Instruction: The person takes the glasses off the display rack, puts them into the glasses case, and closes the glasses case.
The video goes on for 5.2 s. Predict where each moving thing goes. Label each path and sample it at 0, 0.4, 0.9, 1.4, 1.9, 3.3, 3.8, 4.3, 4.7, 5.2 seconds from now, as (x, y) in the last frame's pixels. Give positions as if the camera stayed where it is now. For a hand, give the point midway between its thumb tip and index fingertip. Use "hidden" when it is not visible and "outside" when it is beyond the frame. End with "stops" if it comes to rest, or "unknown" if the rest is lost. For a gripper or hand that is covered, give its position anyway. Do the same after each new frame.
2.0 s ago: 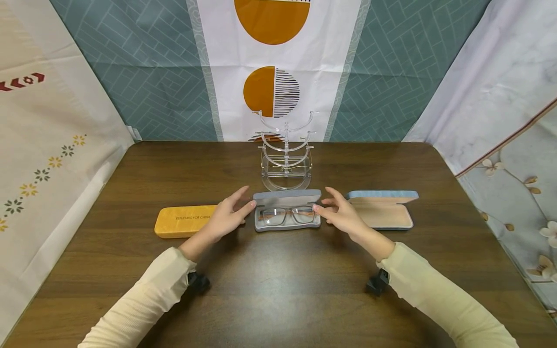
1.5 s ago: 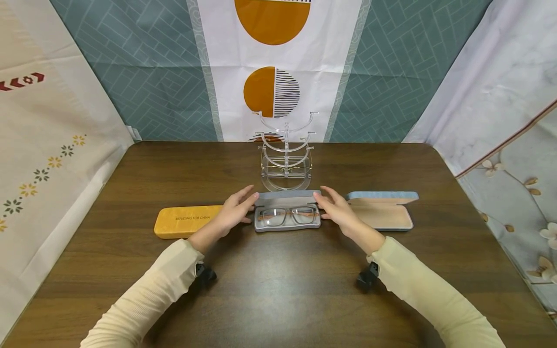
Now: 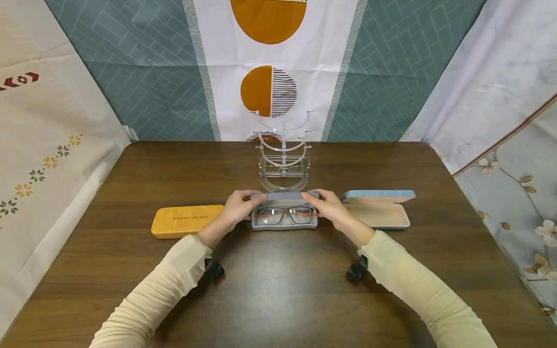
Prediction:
left hand: (263, 195) (263, 196) (262, 198) (262, 201) (261, 202) (261, 208) (262, 212) (262, 215) (259, 213) (249, 205)
right hand: (301, 193) (301, 194) (301, 196) (302, 198) (302, 200) (302, 206) (302, 210) (304, 212) (306, 212) (311, 206)

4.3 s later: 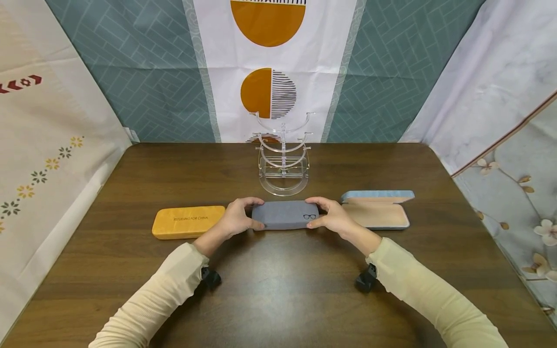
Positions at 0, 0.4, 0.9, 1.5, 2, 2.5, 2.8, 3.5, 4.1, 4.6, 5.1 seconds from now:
left hand: (262, 216) (259, 214) (249, 205) (243, 204) (239, 198) (240, 187) (242, 181) (244, 169) (246, 161) (246, 159) (249, 158)
right hand: (303, 213) (305, 213) (310, 207) (313, 203) (317, 195) (315, 183) (314, 177) (310, 166) (308, 161) stops

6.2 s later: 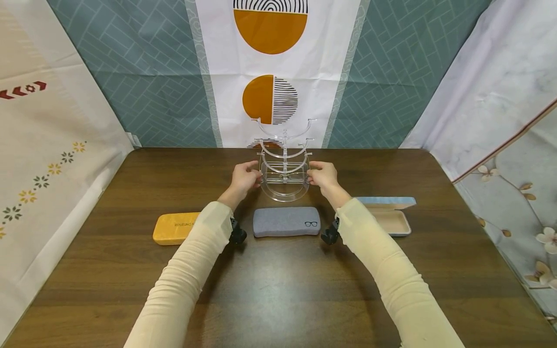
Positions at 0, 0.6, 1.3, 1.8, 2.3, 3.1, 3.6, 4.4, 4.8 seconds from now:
gold wire-frame glasses: (285, 175) (284, 176) (285, 176) (285, 178) (286, 182) (287, 188) (286, 195) (287, 204) (286, 208)
left hand: (256, 167) (258, 167) (257, 168) (257, 171) (259, 174) (256, 181) (254, 186) (253, 194) (252, 198)
right hand: (306, 167) (307, 165) (309, 166) (310, 169) (312, 173) (313, 179) (313, 185) (313, 193) (314, 196)

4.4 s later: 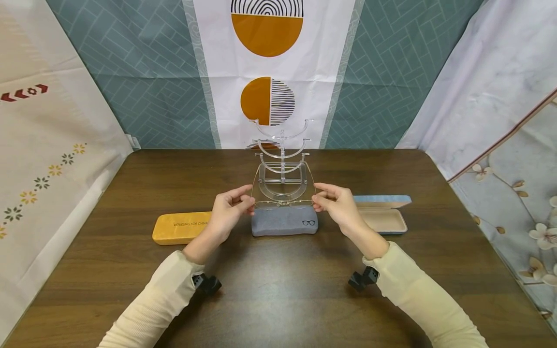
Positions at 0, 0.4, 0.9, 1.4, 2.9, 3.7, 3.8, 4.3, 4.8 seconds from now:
gold wire-frame glasses: (284, 202) (283, 206) (284, 212) stops
left hand: (251, 193) (250, 197) (250, 203) (251, 208) (254, 214) stops
right hand: (310, 191) (311, 195) (313, 201) (315, 204) (314, 203) (314, 202) (314, 203) (311, 206) (311, 207)

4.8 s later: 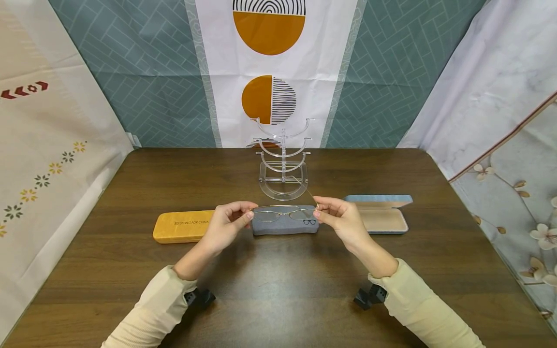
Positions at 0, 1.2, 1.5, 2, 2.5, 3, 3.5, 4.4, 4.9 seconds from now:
left hand: (253, 212) (252, 211) (252, 210) (252, 210) (253, 209) (257, 209) (263, 216) (263, 216) (269, 216)

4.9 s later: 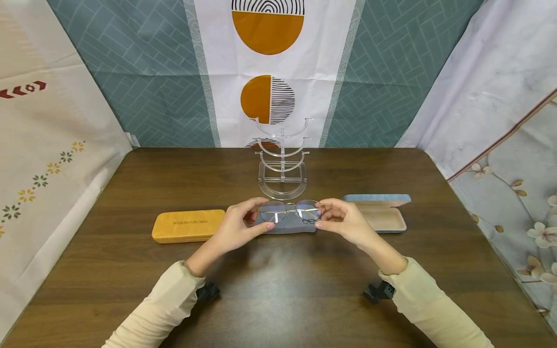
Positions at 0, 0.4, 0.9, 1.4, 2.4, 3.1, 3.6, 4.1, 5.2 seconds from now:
gold wire-frame glasses: (291, 211) (297, 211) (308, 212) (317, 213) (331, 215) (343, 214) (352, 213) (360, 212) (373, 214)
left hand: (268, 215) (275, 214) (287, 215) (295, 216) (308, 218) (319, 216) (327, 212) (334, 212) (343, 213)
right hand: (314, 217) (321, 217) (330, 219) (337, 219) (351, 221) (363, 219) (372, 218) (381, 215) (395, 217)

